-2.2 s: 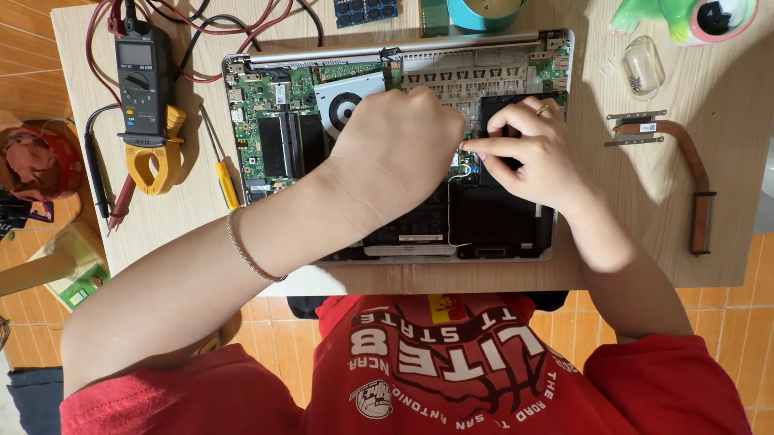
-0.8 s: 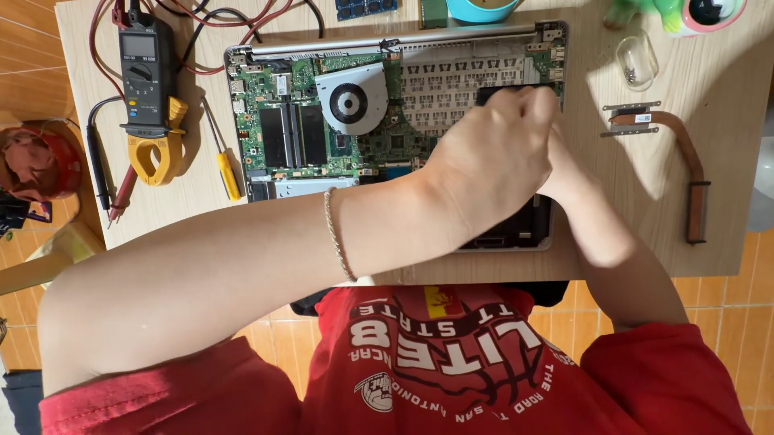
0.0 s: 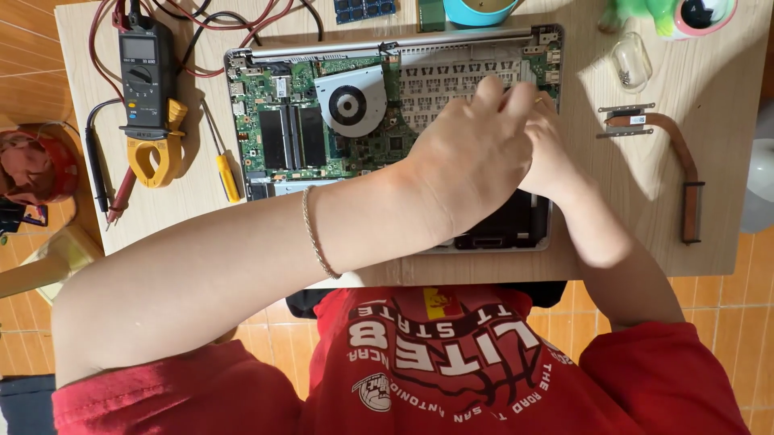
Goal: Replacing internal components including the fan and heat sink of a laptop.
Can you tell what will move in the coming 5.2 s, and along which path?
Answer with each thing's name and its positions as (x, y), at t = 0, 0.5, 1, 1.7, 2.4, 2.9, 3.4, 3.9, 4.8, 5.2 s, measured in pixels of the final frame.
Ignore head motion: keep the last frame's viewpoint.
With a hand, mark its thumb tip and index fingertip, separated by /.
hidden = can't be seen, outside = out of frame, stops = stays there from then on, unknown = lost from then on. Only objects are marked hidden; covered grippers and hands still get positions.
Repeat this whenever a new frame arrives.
yellow-handled screwdriver: hidden hidden hidden hidden hidden (435, 142) (437, 33) (423, 36) (414, 185) (418, 194)
left hand: (484, 173)/(502, 147) (477, 159)/(485, 133) (480, 162)/(475, 153) (486, 155)/(485, 147) (467, 158)/(467, 151) (436, 140)/(410, 136) (423, 24)/(416, 22) (404, 55)/(400, 37) (399, 214)/(406, 184) (400, 225)/(416, 187)
right hand: (483, 152)/(486, 129) (479, 156)/(483, 129) (478, 154)/(488, 127) (477, 158)/(482, 123) (481, 151)/(488, 137) (476, 146)/(476, 139) (479, 147)/(477, 140) (479, 148)/(477, 141) (476, 150)/(477, 145) (473, 154)/(479, 148)

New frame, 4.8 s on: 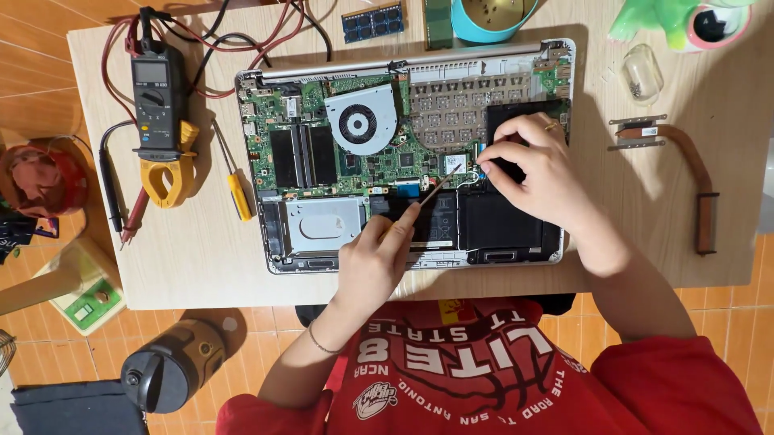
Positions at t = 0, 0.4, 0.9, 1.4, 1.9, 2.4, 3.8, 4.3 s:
small Wi-Fi card with white label: (455, 164) (455, 164) (455, 164) (455, 164) (455, 164) (455, 164) (463, 162) (487, 127)
left hand: (407, 232)/(414, 203) (408, 242)/(424, 205) (412, 243)/(430, 205) (417, 246)/(426, 207) (415, 246)/(428, 209) (414, 238)/(421, 204) (406, 236)/(409, 206) (403, 235)/(403, 205)
right hand: (485, 166)/(485, 161) (482, 170)/(487, 164) (482, 174)/(488, 166) (486, 182)/(488, 174) (479, 179)/(489, 177) (488, 160)/(495, 154) (467, 156)/(485, 150) (497, 121)/(512, 118)

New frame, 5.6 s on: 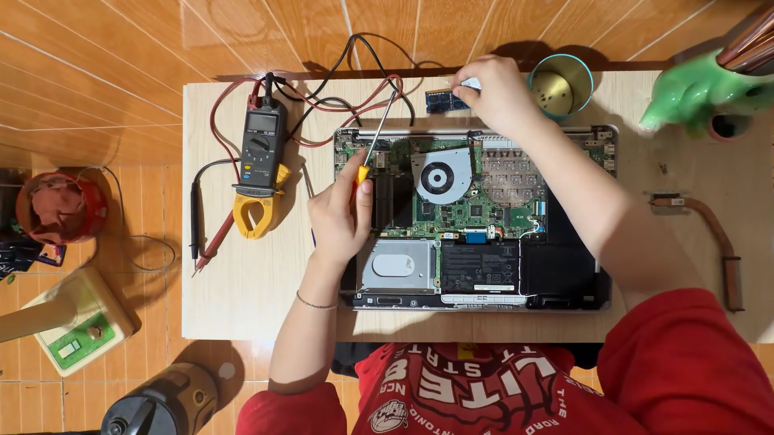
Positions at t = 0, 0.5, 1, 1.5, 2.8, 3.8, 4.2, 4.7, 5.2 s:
yellow-handled screwdriver: (368, 160) (371, 157) (373, 158) (375, 160) (370, 234) (497, 283) stops
small Wi-Fi card with white label: (469, 83) (452, 90) (454, 99) (478, 109) (499, 117) stops
open laptop with exposed motherboard: (474, 217) (474, 217) (474, 217) (474, 217) (485, 220) (498, 223) stops
thin white antenna cable: (520, 257) (520, 257) (520, 257) (520, 257) (520, 257) (537, 266) stops
left hand: (364, 179)/(361, 151) (368, 178)/(364, 149) (370, 179)/(365, 152) (372, 180)/(369, 153) (375, 251)/(367, 244) (484, 304)/(495, 278) stops
right hand: (453, 93)/(454, 86) (445, 100)/(441, 85) (446, 85)/(451, 79) (483, 101)/(484, 97) (627, 258)/(635, 232) (548, 246)/(547, 236) (536, 245)/(550, 237) (532, 239)/(546, 238) (539, 238)/(550, 239)

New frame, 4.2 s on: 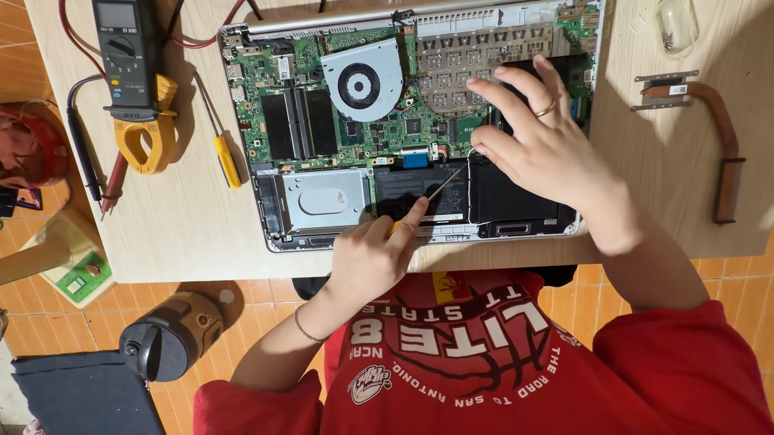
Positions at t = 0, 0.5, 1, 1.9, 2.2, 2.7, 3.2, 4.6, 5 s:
yellow-handled screwdriver: (422, 203) (422, 203) (422, 204) (421, 205) (419, 205) (420, 206) (390, 207) (441, 195) (441, 195)
thin white antenna cable: (469, 181) (469, 183) (469, 184) (484, 192) (497, 186) (452, 183) stops
thin black antenna cable: hidden hidden hidden hidden hidden hidden hidden (489, 157) (508, 136)
left hand: (408, 230)/(422, 197) (409, 230)/(422, 196) (409, 231)/(421, 197) (409, 231)/(419, 199) (406, 229)/(418, 197) (408, 228)/(420, 199) (374, 229)/(384, 204) (422, 223)/(438, 192) (425, 226)/(438, 191)
right hand: (472, 153)/(487, 141) (468, 147)/(482, 144) (476, 144)/(487, 144) (484, 165)/(501, 160) (504, 146)/(518, 142) (519, 247)/(522, 246) (524, 150)/(518, 137) (493, 150)/(498, 143) (509, 141)/(511, 132)

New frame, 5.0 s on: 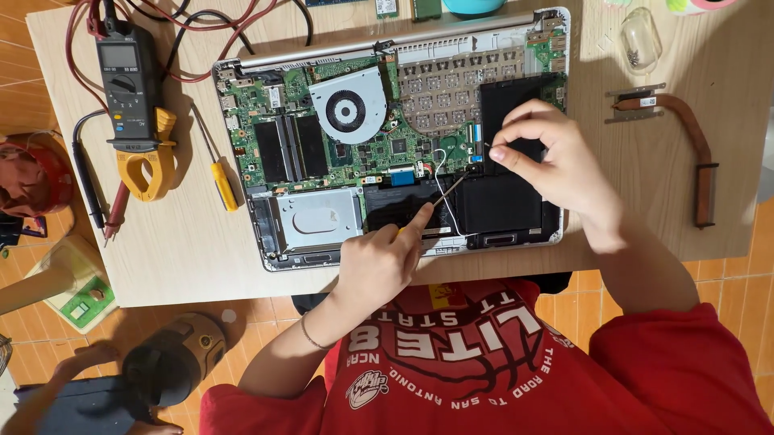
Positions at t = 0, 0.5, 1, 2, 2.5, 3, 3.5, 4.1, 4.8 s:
yellow-handled screwdriver: (431, 208) (428, 206) (428, 207) (425, 209) (421, 209) (355, 212) (247, 210) (241, 218) (232, 210)
thin black antenna cable: (490, 150) (514, 156) (513, 160) (584, 155) (567, 135) hidden hidden hidden hidden
left hand: (418, 238)/(427, 204) (419, 237)/(424, 203) (416, 236)/(423, 204) (411, 235)/(421, 204) (406, 234)/(416, 204) (353, 224)/(343, 219) (258, 216)/(259, 213) (257, 221)/(266, 224) (251, 216)/(250, 197)
right hand: (491, 155)/(493, 146) (509, 152)/(501, 150) (512, 148)/(501, 147) (620, 87)/(606, 95) (591, 83)/(587, 76) (483, 213)/(479, 188) (571, 174)/(581, 141) (570, 174)/(576, 143) (501, 164)/(501, 144)

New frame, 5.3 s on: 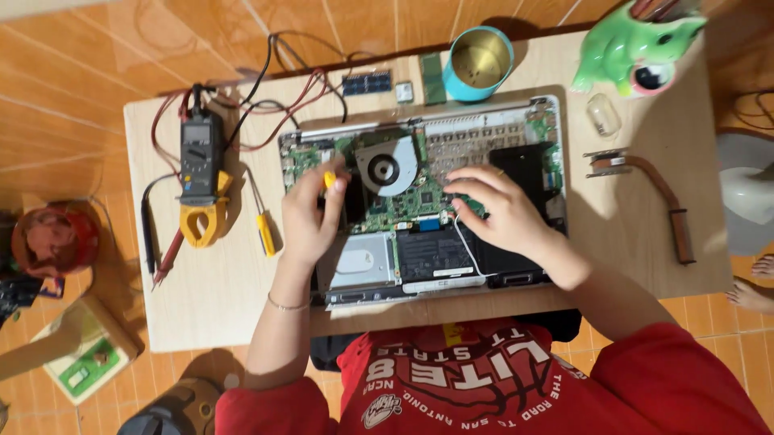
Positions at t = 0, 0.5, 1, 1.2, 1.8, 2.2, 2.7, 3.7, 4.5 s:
yellow-handled screwdriver: (337, 173) (348, 175) (351, 174) (352, 174) (357, 174) (359, 174) (328, 175) (285, 251) (302, 247)
left hand: (340, 180)/(339, 163) (351, 186)/(348, 169) (353, 185)/(351, 170) (354, 185)/(351, 170) (356, 186)/(353, 173) (357, 187)/(354, 175) (332, 184)/(326, 163) (291, 265)/(283, 248) (301, 260)/(294, 244)
right hand: (454, 205)/(451, 192) (456, 203)/(452, 193) (454, 204)/(451, 196) (453, 204)/(450, 197) (452, 205)/(450, 199) (454, 207)/(450, 201) (452, 208)/(449, 201) (428, 316)/(411, 248) (413, 303)/(394, 263)

